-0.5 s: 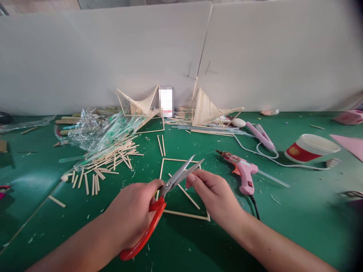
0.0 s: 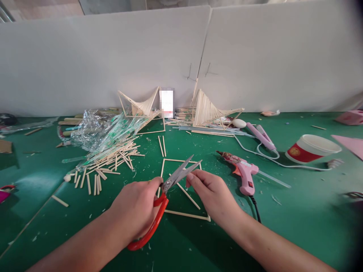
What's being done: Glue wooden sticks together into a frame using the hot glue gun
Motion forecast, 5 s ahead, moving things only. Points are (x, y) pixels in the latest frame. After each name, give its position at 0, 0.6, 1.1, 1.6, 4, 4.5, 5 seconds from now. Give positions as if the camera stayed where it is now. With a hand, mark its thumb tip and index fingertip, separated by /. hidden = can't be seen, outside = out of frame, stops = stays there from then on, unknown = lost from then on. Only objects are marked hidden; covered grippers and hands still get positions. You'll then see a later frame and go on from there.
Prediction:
scissors with red and yellow handles: (163, 190) (164, 188) (162, 182) (140, 161) (132, 163) stops
short wooden stick: hidden hidden (186, 174) (192, 171) (193, 173) stops
left hand: (157, 197)/(161, 191) (159, 195)/(160, 185) (156, 187)/(156, 178) (136, 168)/(137, 160) unknown
right hand: (188, 173)/(189, 189) (188, 173)/(189, 189) (187, 174)/(188, 190) (192, 172)/(190, 185) (193, 177)/(188, 170) stops

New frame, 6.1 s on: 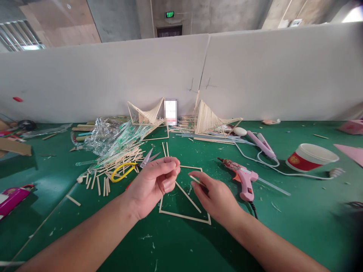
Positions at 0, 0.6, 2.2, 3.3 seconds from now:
short wooden stick: (196, 180) (197, 180) hidden (147, 174)
left hand: (176, 164)/(178, 166) (170, 167)/(172, 160) (180, 200)/(191, 194) (150, 182)/(153, 184)
right hand: (194, 182)/(189, 176) (194, 182)/(189, 176) (196, 193)/(187, 195) (241, 176)/(244, 185)

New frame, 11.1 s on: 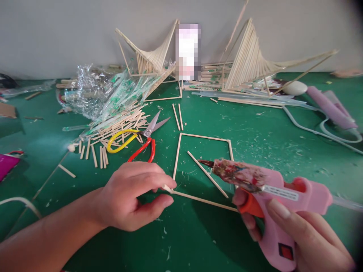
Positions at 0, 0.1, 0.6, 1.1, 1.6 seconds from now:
short wooden stick: (168, 189) (167, 189) (167, 197) (168, 195) (168, 194)
left hand: (166, 194)/(176, 189) (169, 194)/(177, 191) (168, 194)/(180, 197) (172, 197)/(181, 194) (169, 200)/(179, 190)

